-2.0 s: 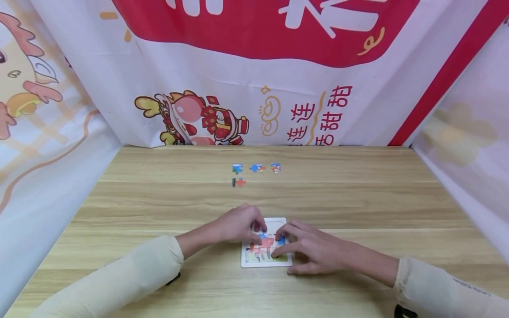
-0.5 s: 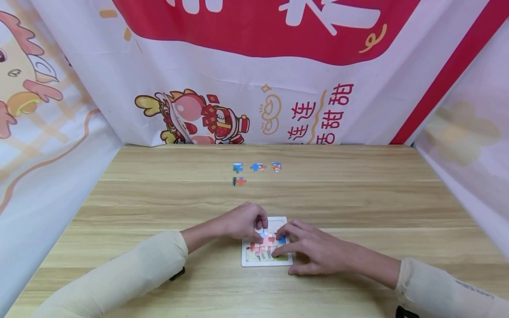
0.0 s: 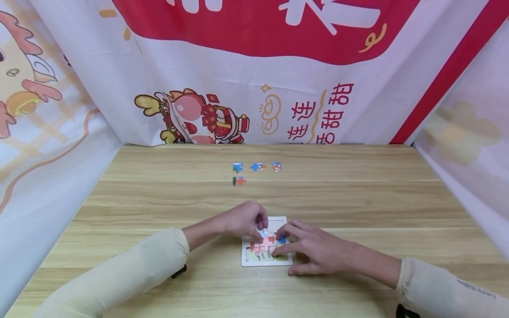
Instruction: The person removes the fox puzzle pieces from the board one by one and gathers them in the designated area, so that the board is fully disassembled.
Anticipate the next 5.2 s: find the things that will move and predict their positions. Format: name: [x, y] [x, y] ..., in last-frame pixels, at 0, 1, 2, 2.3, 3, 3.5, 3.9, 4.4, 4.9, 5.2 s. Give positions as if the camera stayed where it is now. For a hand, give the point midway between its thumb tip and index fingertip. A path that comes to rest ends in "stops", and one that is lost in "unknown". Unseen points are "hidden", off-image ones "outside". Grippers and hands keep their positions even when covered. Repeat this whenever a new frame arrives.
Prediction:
orange and blue center puzzle piece: [265, 238] [263, 225] [262, 185] [260, 184] [260, 182] stops
left hand: [260, 235] [261, 215] [258, 178] [257, 177] [257, 176] [256, 177] [257, 177] [255, 205] [256, 238] [261, 250]
right hand: [275, 263] [274, 263] [275, 264] [275, 263] [274, 264] [275, 264] [274, 264] [277, 253] [277, 235] [275, 236]

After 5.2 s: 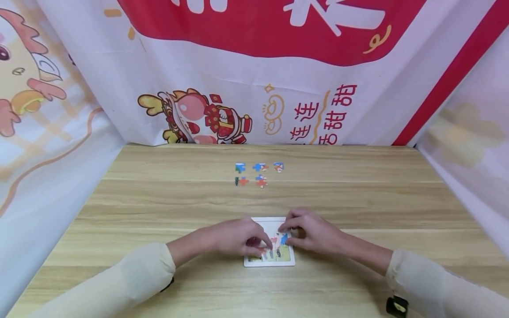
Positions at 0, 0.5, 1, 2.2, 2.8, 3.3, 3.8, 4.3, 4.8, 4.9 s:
blue, white and orange edge puzzle piece: [281, 239] [281, 239] [280, 239] [280, 238] [279, 239] [280, 232] [281, 217] [282, 195] [281, 179] [280, 179]
right hand: [278, 236] [275, 237] [275, 238] [275, 237] [275, 236] [276, 226] [277, 212] [281, 192] [279, 177] [279, 176]

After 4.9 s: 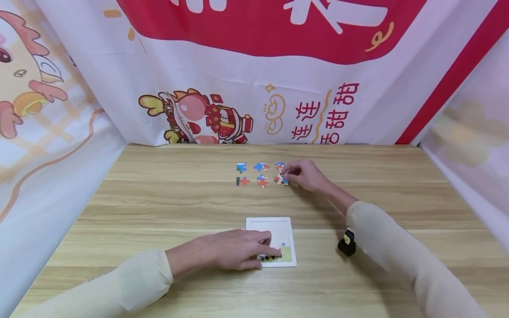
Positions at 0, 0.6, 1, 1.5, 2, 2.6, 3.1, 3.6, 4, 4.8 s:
left hand: [268, 261] [268, 261] [267, 261] [267, 261] [268, 260] [255, 251] stops
right hand: [280, 176] [278, 176] [277, 177] [276, 179] [279, 179] [283, 208] [275, 246] [274, 260] stops

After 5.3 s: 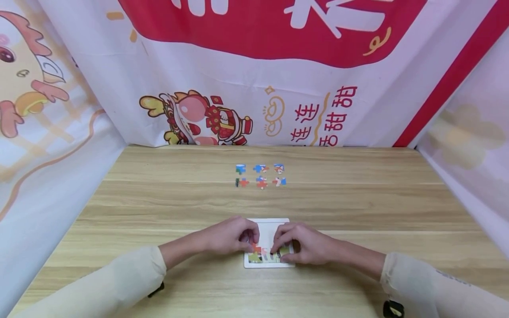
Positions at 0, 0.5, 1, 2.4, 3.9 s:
green and orange corner puzzle piece: [255, 254] [254, 245] [244, 217] [240, 197] [239, 197]
left hand: [251, 247] [251, 235] [241, 209] [238, 195] [258, 233]

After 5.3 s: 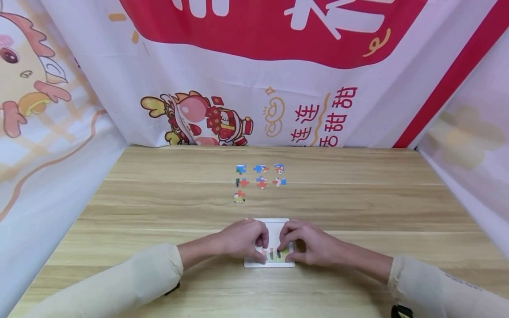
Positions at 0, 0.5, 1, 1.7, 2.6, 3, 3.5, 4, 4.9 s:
green puzzle piece with dark fox legs: [270, 255] [271, 256] [268, 249] [264, 213] [264, 198] stops
left hand: [260, 255] [262, 251] [260, 242] [256, 210] [258, 195] [257, 195] [258, 196] [259, 197] [259, 216]

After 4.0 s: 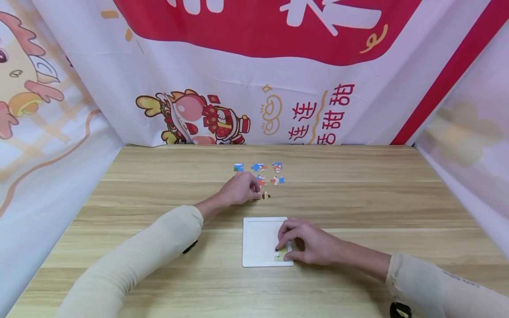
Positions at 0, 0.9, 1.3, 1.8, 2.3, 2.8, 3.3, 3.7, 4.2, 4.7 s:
yellow-green corner puzzle piece: [282, 254] [282, 254] [282, 254] [282, 254] [282, 252] [282, 252] [281, 247] [283, 231] [287, 206] hidden
left hand: [257, 196] [256, 215] [255, 236] [253, 242] stops
right hand: [276, 255] [276, 254] [275, 252] [275, 252] [275, 252] [276, 250] [276, 240] [277, 223] [283, 199] unknown

